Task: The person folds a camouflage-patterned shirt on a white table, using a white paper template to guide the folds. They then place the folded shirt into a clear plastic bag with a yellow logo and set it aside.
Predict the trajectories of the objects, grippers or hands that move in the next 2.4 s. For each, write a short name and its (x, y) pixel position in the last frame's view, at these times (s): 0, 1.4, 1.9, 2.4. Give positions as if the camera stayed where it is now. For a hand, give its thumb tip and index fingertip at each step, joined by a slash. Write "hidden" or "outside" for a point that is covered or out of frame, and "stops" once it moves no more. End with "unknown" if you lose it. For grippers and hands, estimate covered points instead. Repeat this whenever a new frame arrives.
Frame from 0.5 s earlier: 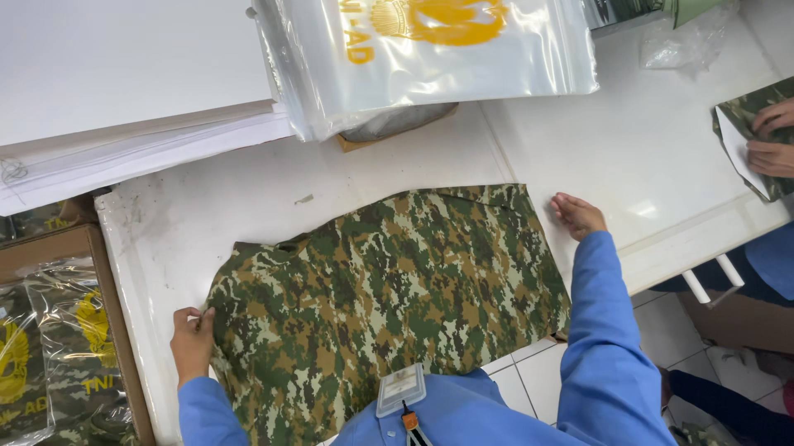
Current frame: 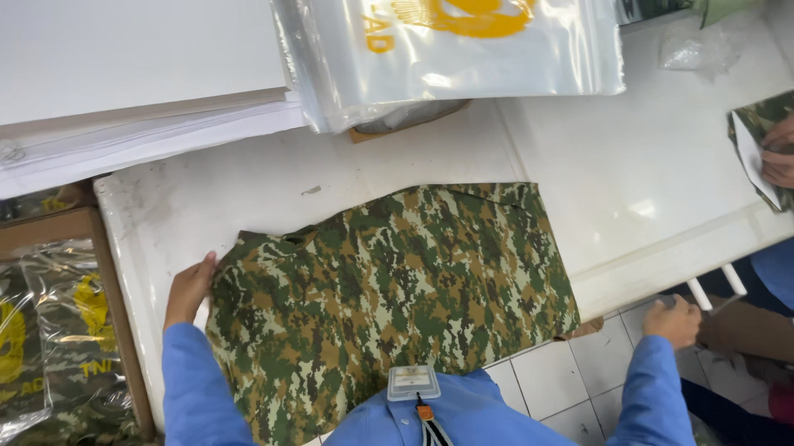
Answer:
camouflage shirt: (391, 297) (375, 277) (367, 292) (368, 298)
left hand: (216, 257)/(223, 273) (280, 261)/(251, 242) (263, 357)/(230, 341) (255, 354)/(231, 343)
right hand: (655, 303)/(672, 299) (449, 201)/(458, 176) (506, 268)/(522, 246) (507, 272)/(522, 249)

